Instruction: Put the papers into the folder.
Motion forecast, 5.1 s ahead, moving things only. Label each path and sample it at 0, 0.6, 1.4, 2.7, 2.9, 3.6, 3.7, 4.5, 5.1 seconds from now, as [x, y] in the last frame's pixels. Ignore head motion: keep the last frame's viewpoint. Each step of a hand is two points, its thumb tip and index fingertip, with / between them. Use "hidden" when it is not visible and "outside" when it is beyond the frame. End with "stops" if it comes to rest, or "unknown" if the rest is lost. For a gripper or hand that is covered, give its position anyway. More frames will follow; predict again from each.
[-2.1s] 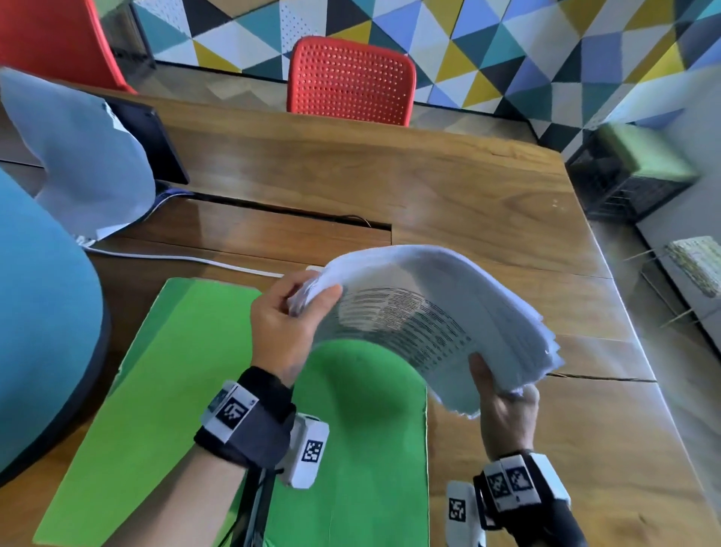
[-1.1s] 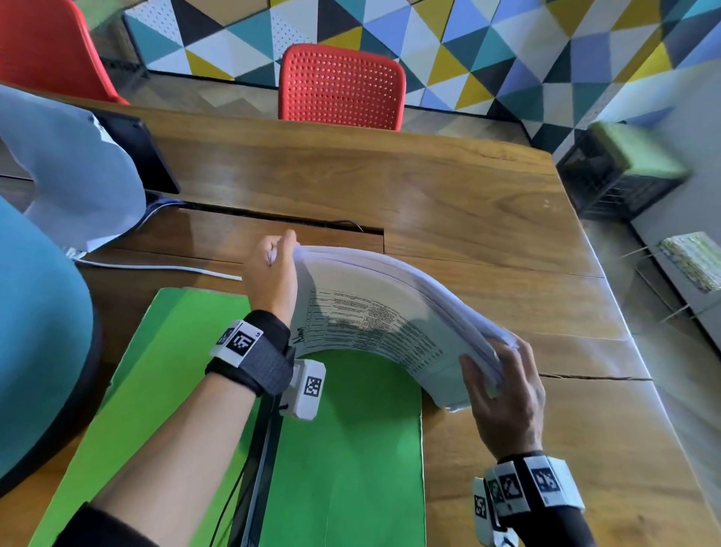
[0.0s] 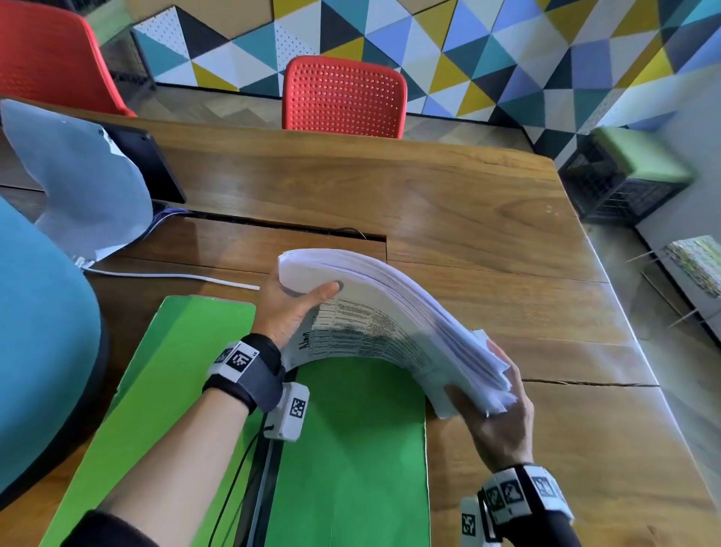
stack of printed white papers: [392, 323] [401, 322] [415, 344] [432, 311] [422, 300] [371, 389] [368, 392] [389, 321] [404, 311]
left hand: [337, 285]/[319, 273] [343, 307]/[331, 296] [337, 273]/[323, 309] [387, 277]/[372, 279] [401, 252]/[386, 247] [342, 380]/[311, 374] [334, 386]/[299, 379] [350, 344]/[336, 330] [367, 317]/[356, 297]
right hand: [448, 386]/[482, 347] [460, 347]/[464, 340] [550, 374]/[519, 366] [469, 319]/[526, 246] [463, 286]/[470, 251] [405, 398]/[414, 408] [411, 404]/[414, 417] [435, 377]/[440, 355] [421, 345]/[426, 348]

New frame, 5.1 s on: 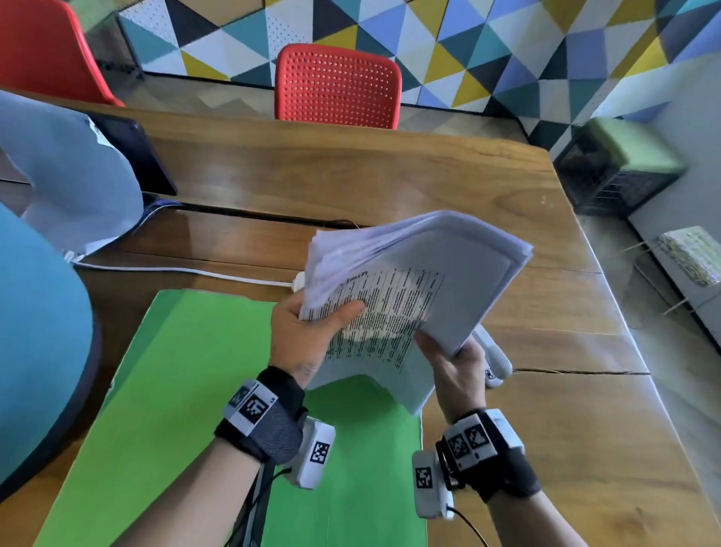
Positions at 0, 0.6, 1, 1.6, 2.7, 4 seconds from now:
stack of printed white papers: [400, 302] [384, 277] [397, 307] [388, 316] [377, 307] [387, 323]
left hand: [363, 309]/[352, 288] [348, 304]/[339, 292] [293, 298]/[288, 281] [330, 290]/[311, 301] [300, 250]/[296, 275] [329, 280]/[312, 281]
right hand: [417, 336]/[421, 339] [426, 367]/[432, 356] [490, 334]/[488, 326] [475, 337]/[503, 310] [465, 338]/[466, 314] [496, 336]/[500, 314]

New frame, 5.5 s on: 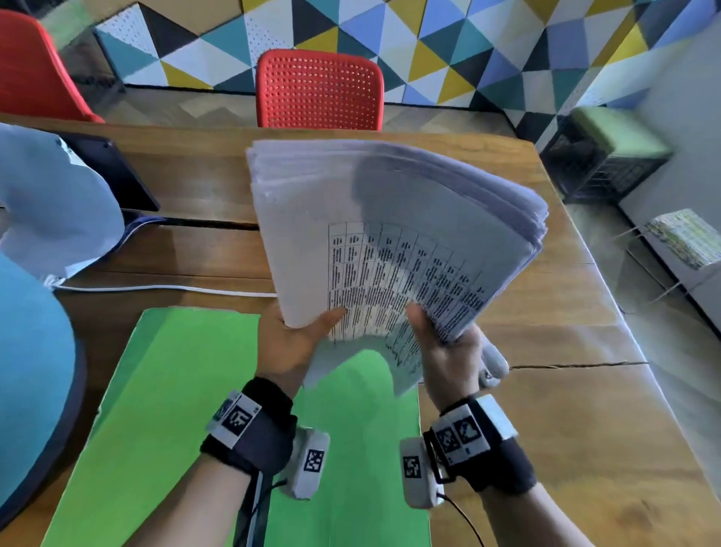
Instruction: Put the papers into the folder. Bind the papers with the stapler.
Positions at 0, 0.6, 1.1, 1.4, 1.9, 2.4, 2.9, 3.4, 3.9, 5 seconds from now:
stack of printed white papers: [385, 262] [372, 312] [306, 273] [361, 305] [380, 349] [358, 429] [360, 437] [356, 437] [357, 435] [356, 441]
light grey stapler: [493, 361] [493, 361] [493, 361] [493, 361] [493, 361] [493, 361] [493, 361] [472, 341] [438, 291] [336, 292]
left hand: [340, 314]/[330, 294] [337, 348]/[321, 334] [338, 333]/[321, 347] [343, 303]/[256, 225] [349, 293]/[325, 335] [337, 370]/[302, 384] [307, 328]/[312, 348] [311, 325]/[309, 345] [314, 327]/[320, 319] [316, 311]/[308, 316]
right hand: [411, 311]/[416, 327] [383, 356]/[385, 356] [421, 313]/[410, 319] [449, 310]/[434, 289] [473, 296]/[533, 224] [402, 378]/[396, 376] [403, 380]/[393, 376] [461, 343]/[488, 333] [427, 281]/[443, 284] [334, 270]/[332, 293]

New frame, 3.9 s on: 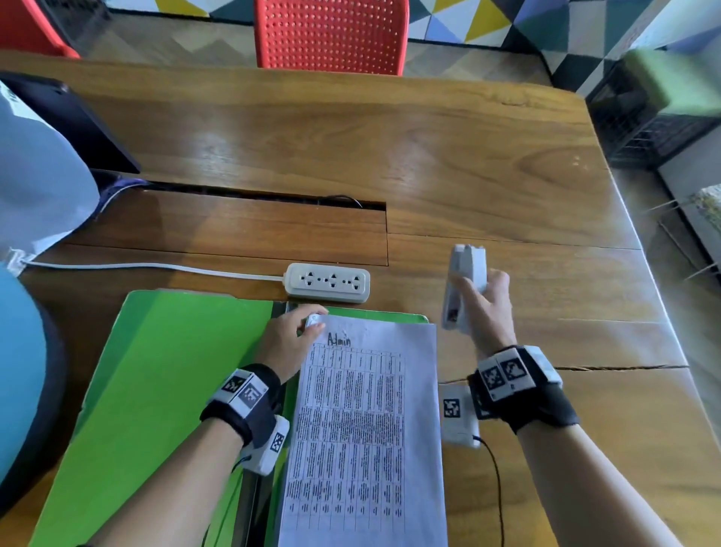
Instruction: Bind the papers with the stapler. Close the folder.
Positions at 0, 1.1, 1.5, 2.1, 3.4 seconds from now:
stack of printed white papers: [363, 429] [362, 439] [362, 431] [381, 429] [381, 429]
light grey stapler: [464, 286] [345, 281] [372, 273] [497, 343] [510, 368]
green folder: [254, 417] [254, 417] [254, 417] [263, 441] [344, 542]
left hand: [319, 320]/[325, 310] [321, 306]/[312, 310] [311, 335]/[308, 327] [177, 375]/[100, 368] [332, 502]/[315, 450]
right hand: [454, 276]/[471, 279] [343, 256]/[340, 281] [372, 249]/[372, 263] [492, 353]/[511, 344] [437, 426]/[441, 434]

